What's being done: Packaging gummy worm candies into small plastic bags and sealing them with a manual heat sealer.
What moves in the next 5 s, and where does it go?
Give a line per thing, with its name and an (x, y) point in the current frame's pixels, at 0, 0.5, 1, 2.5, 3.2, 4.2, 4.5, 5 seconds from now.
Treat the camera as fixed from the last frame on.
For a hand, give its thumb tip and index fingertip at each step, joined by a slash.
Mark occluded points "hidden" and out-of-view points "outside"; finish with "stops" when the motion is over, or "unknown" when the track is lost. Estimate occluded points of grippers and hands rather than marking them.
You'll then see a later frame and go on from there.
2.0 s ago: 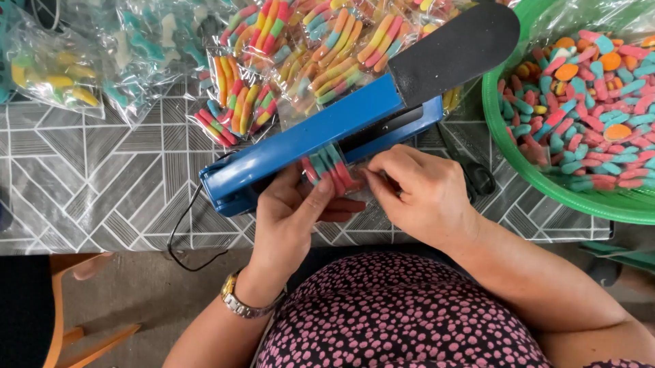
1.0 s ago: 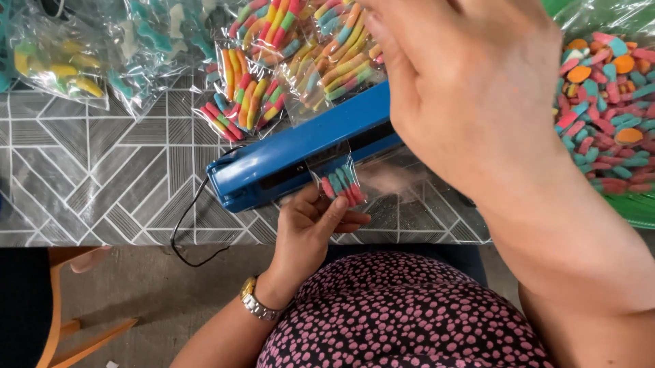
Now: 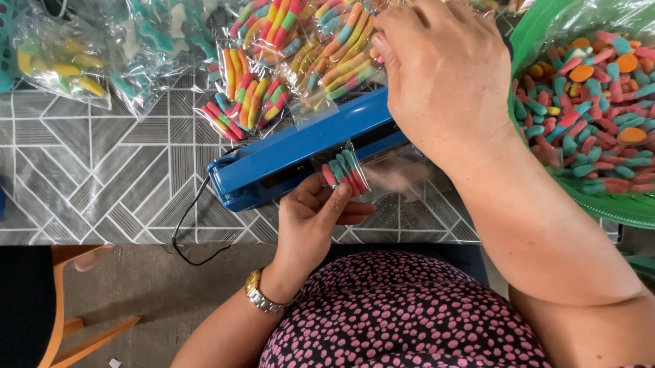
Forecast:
blue heat sealer with black handle: (344, 133) (343, 135) (342, 137) (341, 138) (344, 137) (355, 124) stops
right hand: (383, 36)/(384, 26) (384, 45)/(383, 42) (378, 57)/(376, 40) (394, 67)/(386, 54) (390, 50)/(396, 55) (371, 157)/(350, 136) (354, 167)/(340, 143) (337, 167)/(325, 154)

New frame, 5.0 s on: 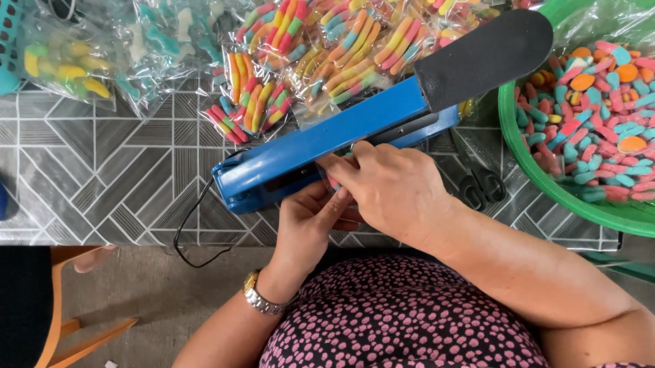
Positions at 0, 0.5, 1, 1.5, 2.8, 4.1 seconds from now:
small clear bag of pink and blue gummies: (337, 172) (346, 168) (346, 166) (360, 186) stops
left hand: (345, 192)/(355, 194) (348, 183)/(353, 179) (351, 188)/(344, 162) (369, 212)/(356, 161) (354, 188)/(351, 180) (343, 193)/(343, 199)
right hand: (340, 171)/(328, 158) (380, 167)/(388, 169) (391, 159)/(386, 144) (373, 169)/(367, 175) (365, 181)/(362, 190) (365, 190)/(363, 190)

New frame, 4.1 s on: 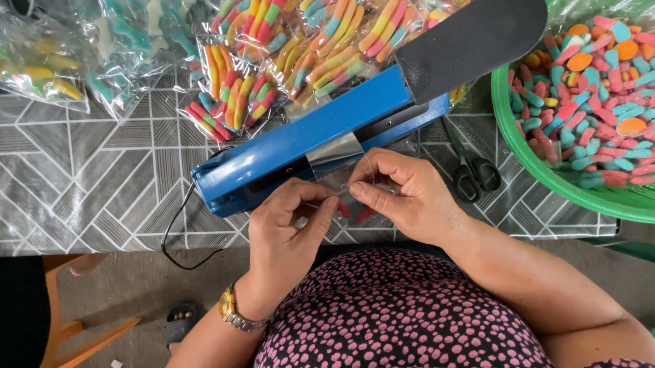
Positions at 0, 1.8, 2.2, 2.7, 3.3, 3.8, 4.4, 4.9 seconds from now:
blue heat sealer with black handle: (346, 122) (328, 132) (328, 136) stops
small clear bag of pink and blue gummies: (348, 188) (330, 175) (332, 175) stops
left hand: (329, 195)/(329, 200) (343, 199)/(350, 199) stops
right hand: (353, 190)/(350, 190) (344, 37)/outside (350, 45)/(365, 29) (351, 46)/(356, 34) (345, 55)/(356, 29) (348, 53)/(356, 30) (349, 54)/(357, 32) (349, 54)/(359, 36)

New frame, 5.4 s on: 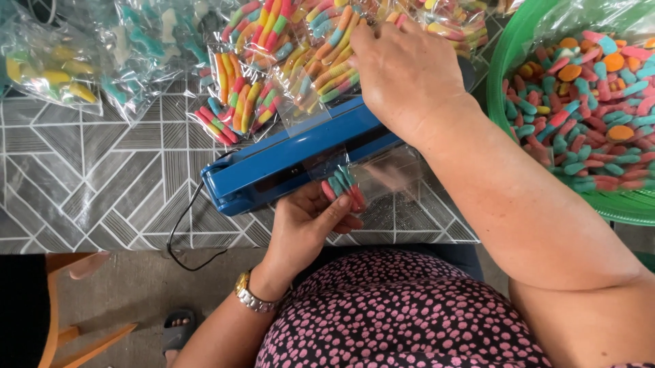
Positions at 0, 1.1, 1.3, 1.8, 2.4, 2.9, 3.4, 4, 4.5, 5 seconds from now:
blue heat sealer with black handle: (334, 141) (349, 127) stops
small clear bag of pink and blue gummies: (339, 178) (340, 181) (338, 179) (341, 182) (342, 183) (343, 192) (348, 187) (364, 188) (370, 171) (378, 184)
left hand: (347, 199)/(356, 196) (346, 203)/(342, 161) (343, 200)/(336, 155) (344, 201)/(342, 168) (323, 183)/(340, 167) (334, 212)/(329, 161) (363, 203)/(358, 196) (358, 191)/(353, 191) (375, 199)/(367, 191) (379, 200)/(376, 191)
right hand: (352, 57)/(360, 42) (370, 159)/(347, 158) (359, 158)/(337, 163) (347, 147)/(342, 167) (346, 148)/(341, 159) (355, 180)/(351, 168) (369, 202)/(368, 199) (373, 194)/(378, 188) (379, 195)/(382, 182) (394, 196)/(393, 186)

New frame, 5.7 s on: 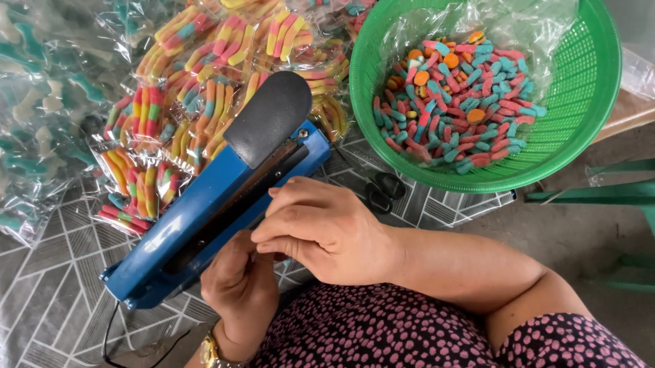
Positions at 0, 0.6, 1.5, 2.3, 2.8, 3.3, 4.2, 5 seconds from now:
small clear bag of pink and blue gummies: (261, 237) (286, 244) (291, 245) stops
small bunch of pink and blue gummy worms: hidden hidden hidden hidden hidden (491, 88) (467, 100) (477, 97)
left hand: (265, 238)/(269, 246) (262, 237)/(267, 231) (270, 242)/(274, 242) (272, 241)/(276, 241) (275, 242)/(280, 245) (274, 243)/(277, 241) stops
right hand: (260, 242)/(255, 239) (432, 85)/(423, 80) (463, 98)/(461, 88) (524, 87)/(518, 84) (529, 101)/(514, 79) (492, 104)/(492, 78) (467, 112)/(459, 101) (487, 108)/(476, 91)

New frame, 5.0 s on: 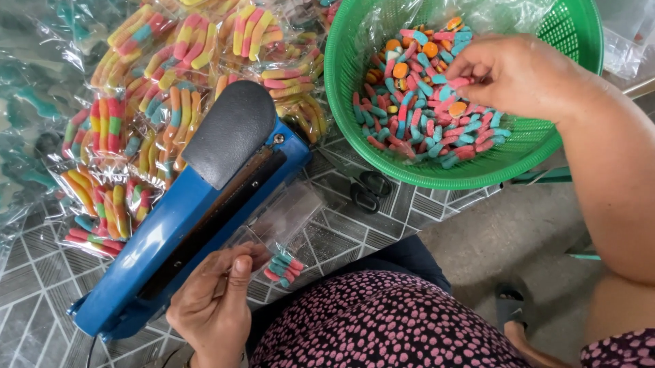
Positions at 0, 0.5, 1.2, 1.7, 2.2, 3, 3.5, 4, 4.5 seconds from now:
small clear bag of pink and blue gummies: (272, 257) (272, 257) (270, 258) (270, 260) (272, 260) (267, 257) (236, 280) (239, 262) (230, 260)
small bunch of pink and blue gummy worms: (453, 86) (467, 103) (459, 69) (458, 59) (445, 100) (433, 106) (290, 252) (269, 251) (272, 260)
left hand: (248, 255)/(253, 252) (246, 258)/(248, 252) (242, 259)/(247, 253) (243, 260)/(249, 255) (245, 261)/(250, 256) (245, 246)/(235, 239) (255, 312)/(250, 251) (267, 260)/(273, 245) (271, 272)/(264, 253)
right hand: (465, 97)/(452, 80) (479, 113)/(471, 102) (465, 72)/(463, 64) (459, 77)/(458, 72) (447, 106)/(445, 98) (452, 96)/(437, 88) (310, 236)/(288, 229) (283, 245)/(268, 244) (284, 268)/(268, 250)

